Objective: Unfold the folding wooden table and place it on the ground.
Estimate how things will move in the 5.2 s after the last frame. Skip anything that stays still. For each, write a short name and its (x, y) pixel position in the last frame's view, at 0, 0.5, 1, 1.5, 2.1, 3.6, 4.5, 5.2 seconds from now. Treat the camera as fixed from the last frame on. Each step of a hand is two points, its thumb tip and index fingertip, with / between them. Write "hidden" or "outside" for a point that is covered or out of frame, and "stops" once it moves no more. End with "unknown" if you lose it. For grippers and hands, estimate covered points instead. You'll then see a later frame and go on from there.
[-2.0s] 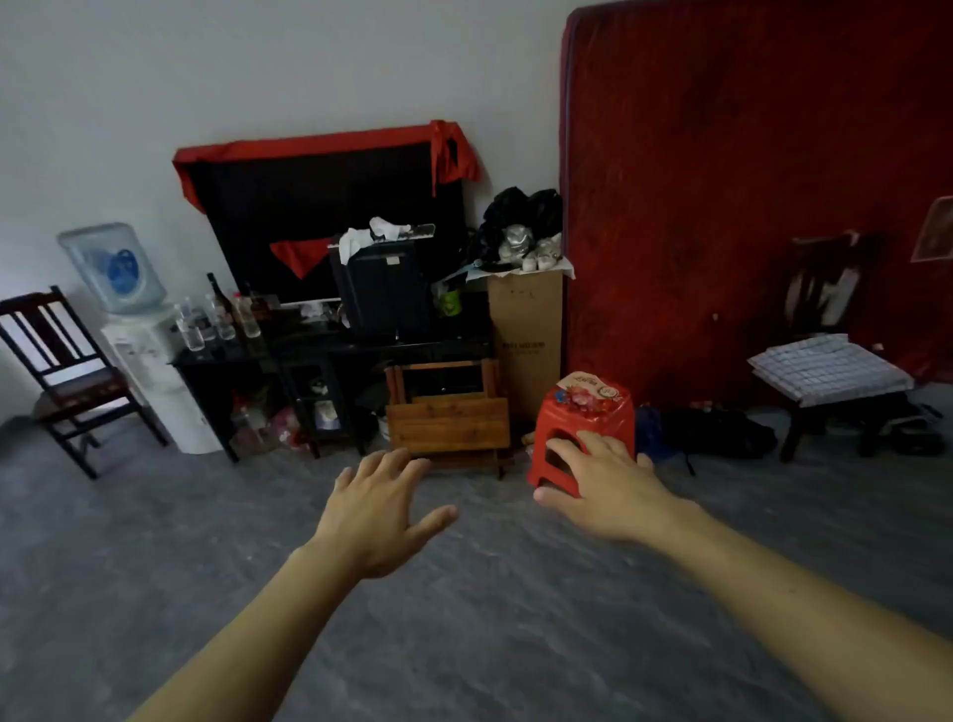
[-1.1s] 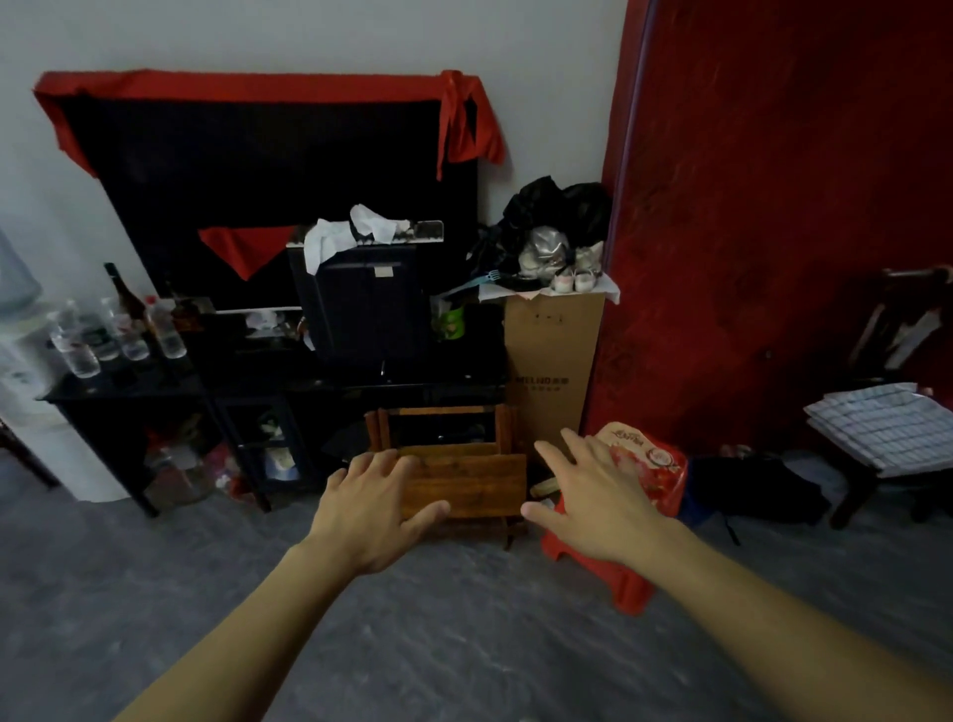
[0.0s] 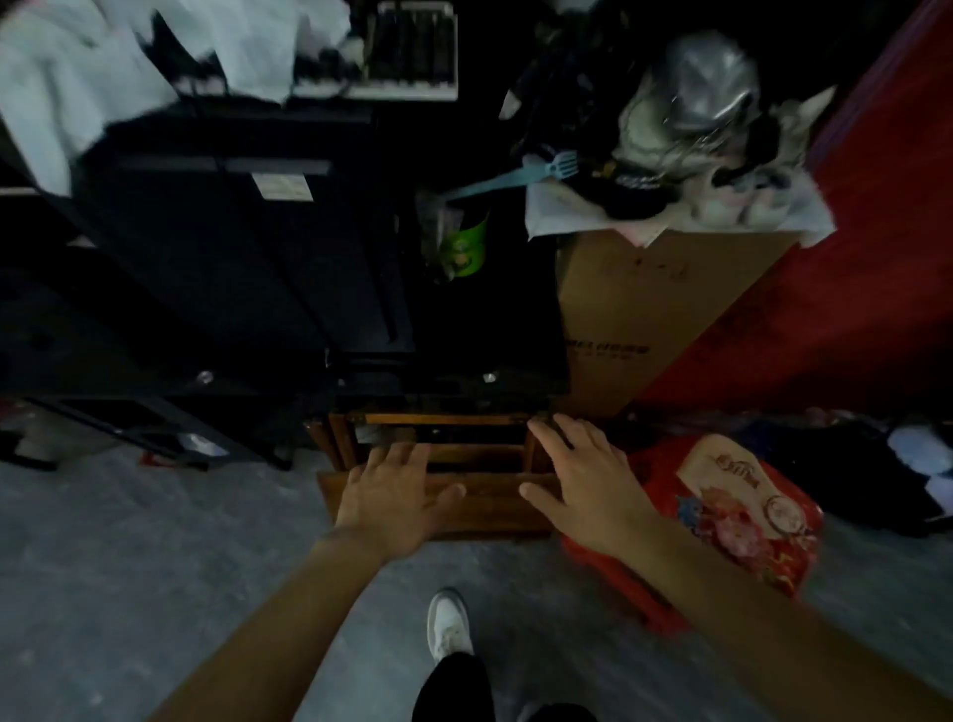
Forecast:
folding wooden table: (465, 479) (465, 479) (465, 479) (445, 515) (449, 526) outside outside outside
left hand: (463, 483)/(435, 450) (448, 449)/(426, 413) (425, 445)/(406, 408) (418, 490)/(415, 472) (425, 532)/(405, 526) unknown
right hand: (521, 480)/(534, 413) (482, 456)/(485, 411) (458, 453)/(471, 406) (462, 491)/(473, 481) (485, 528)/(490, 514) unknown

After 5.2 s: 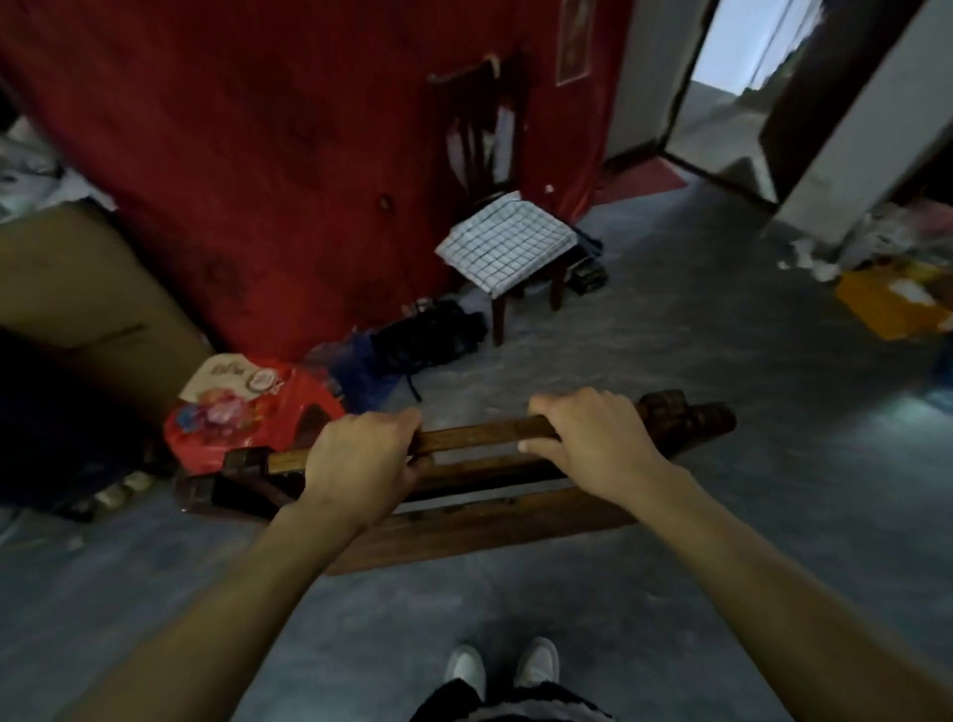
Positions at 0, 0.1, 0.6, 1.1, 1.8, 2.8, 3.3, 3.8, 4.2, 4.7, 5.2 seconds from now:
folding wooden table: (474, 491) (465, 506) (471, 577) (456, 606) (446, 608) (441, 610) (428, 598) (425, 631) (421, 632) (369, 650) (390, 667)
left hand: (425, 462)/(406, 451) (415, 482)/(397, 473) (423, 587)/(412, 576) (430, 619)/(421, 620) (429, 626)/(419, 626) (417, 616)/(410, 625) (410, 613)/(405, 609) (396, 670)/(410, 617) (374, 676)/(398, 647) (321, 699)/(353, 667) (341, 692)/(367, 663)
right hand: (514, 440)/(538, 431) (503, 450)/(523, 436) (501, 532)/(510, 515) (484, 584)/(485, 569) (475, 592)/(476, 582) (449, 591)/(462, 570) (441, 583)/(463, 541) (402, 654)/(428, 604) (374, 682)/(405, 639) (360, 680)/(389, 652) (359, 715)/(393, 687)

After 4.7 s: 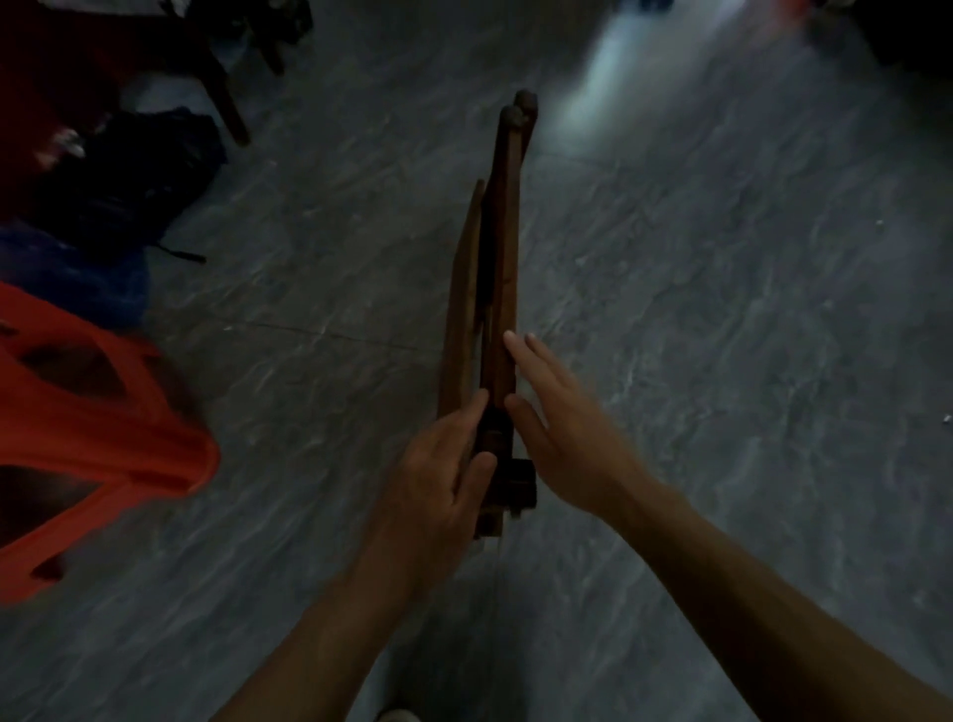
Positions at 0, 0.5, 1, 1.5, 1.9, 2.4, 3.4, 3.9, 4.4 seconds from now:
folding wooden table: (488, 342) (490, 409) (491, 398) (489, 415) (494, 424) (506, 402) (620, 416) (620, 410) (652, 441)
left hand: (491, 447)/(486, 385) (459, 492)/(453, 447) (475, 511)/(454, 446) (468, 517)/(461, 501) (385, 512)/(386, 472) (329, 488)/(365, 436) (401, 454)/(495, 408) unknown
right hand: (508, 391)/(511, 328) (504, 483)/(502, 438) (471, 519)/(505, 446) (480, 518)/(511, 466) (558, 524)/(580, 469) (627, 493)/(629, 439) (781, 478)/(757, 433) (788, 505)/(753, 449) (791, 511)/(741, 458)

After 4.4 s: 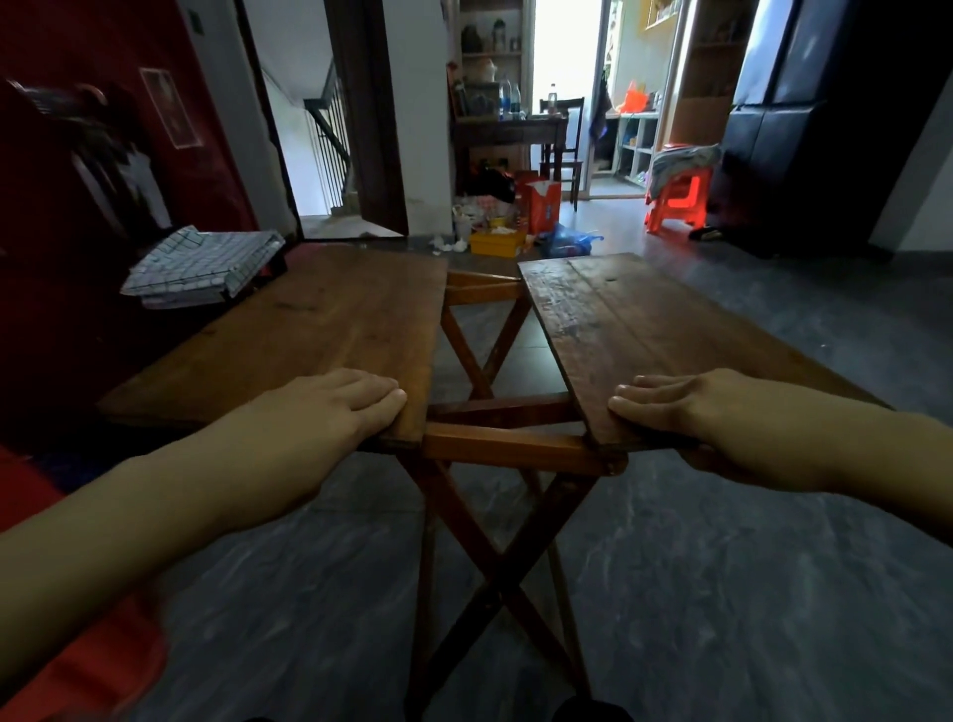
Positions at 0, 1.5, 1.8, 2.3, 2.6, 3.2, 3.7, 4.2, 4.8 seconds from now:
folding wooden table: (491, 365) (464, 424) (465, 425) (465, 444) (463, 430) (457, 455) stops
left hand: (343, 434)/(424, 370) (389, 530)/(449, 467) (402, 538)/(461, 474) (403, 613)/(455, 531) (398, 578)/(449, 502) (380, 627)/(434, 552) (431, 640)/(440, 537) (471, 494)/(451, 430) (457, 474)/(448, 405)
right hand: (675, 436)/(597, 388) (548, 519)/(493, 478) (540, 529)/(488, 484) (540, 593)/(506, 540) (534, 555)/(500, 513) (507, 611)/(481, 557) (477, 631)/(465, 521) (498, 473)/(507, 417) (498, 466)/(502, 397)

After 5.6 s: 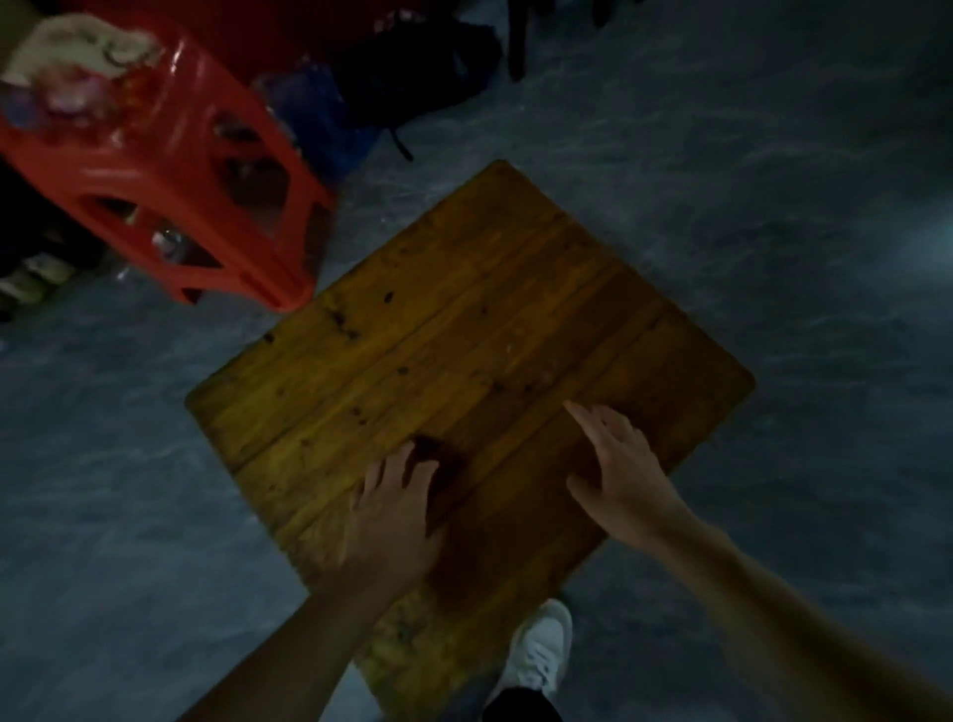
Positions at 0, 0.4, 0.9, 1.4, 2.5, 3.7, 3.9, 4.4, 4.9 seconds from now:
folding wooden table: (469, 409) (469, 409) (469, 409) (457, 396) (419, 499) outside outside outside outside
left hand: (450, 520)/(434, 453) (502, 618)/(471, 564) (532, 664)/(478, 611) (563, 588)/(497, 503) outside/(405, 661) outside outside outside outside
right hand: (564, 473)/(571, 395) (585, 552)/(566, 464) (585, 590)/(557, 502) (639, 495)/(563, 448) (596, 675)/(503, 616) outside outside outside outside

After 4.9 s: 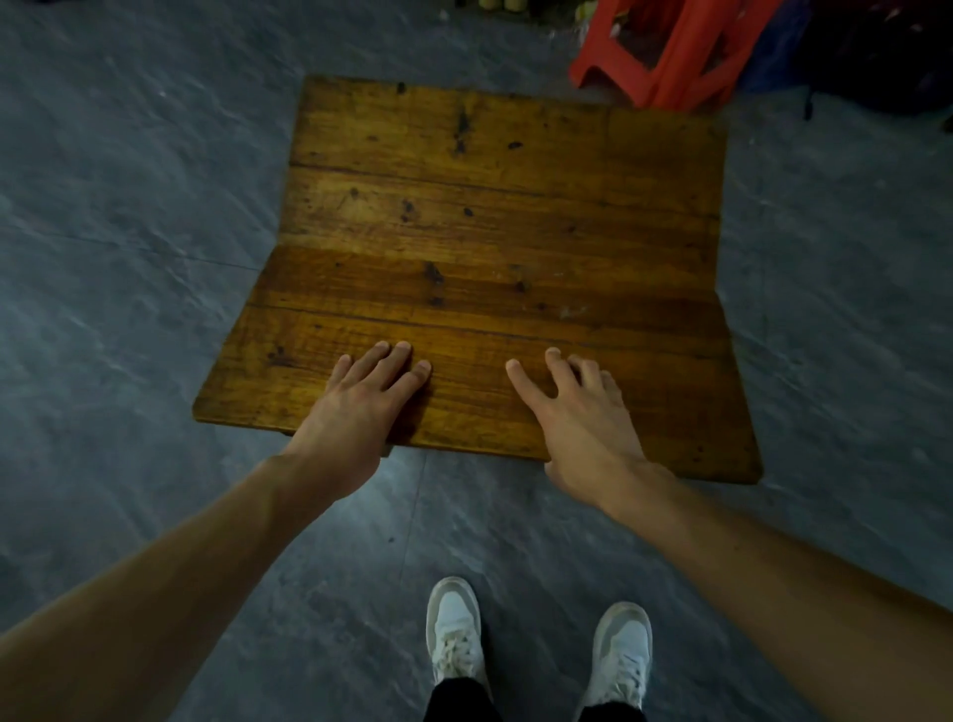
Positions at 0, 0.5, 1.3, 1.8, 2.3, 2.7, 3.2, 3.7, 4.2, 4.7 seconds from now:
folding wooden table: (496, 272) (486, 293) (464, 305) (469, 322) (459, 336) (466, 339) stops
left hand: (380, 429)/(427, 347) (379, 452)/(427, 380) (359, 454)/(403, 384) (371, 487)/(409, 407) (337, 516)/(386, 430) (348, 523)/(391, 437) (354, 513)/(395, 435) (433, 452)/(405, 412) (347, 354)/(330, 344) (188, 576)/(255, 407)
right hand: (549, 453)/(514, 356) (588, 479)/(564, 378) (556, 482)/(535, 394) (560, 490)/(544, 408) (545, 523)/(528, 435) (555, 516)/(533, 433) (556, 518)/(532, 432) (529, 487)/(546, 411) (555, 450)/(561, 362) unknown

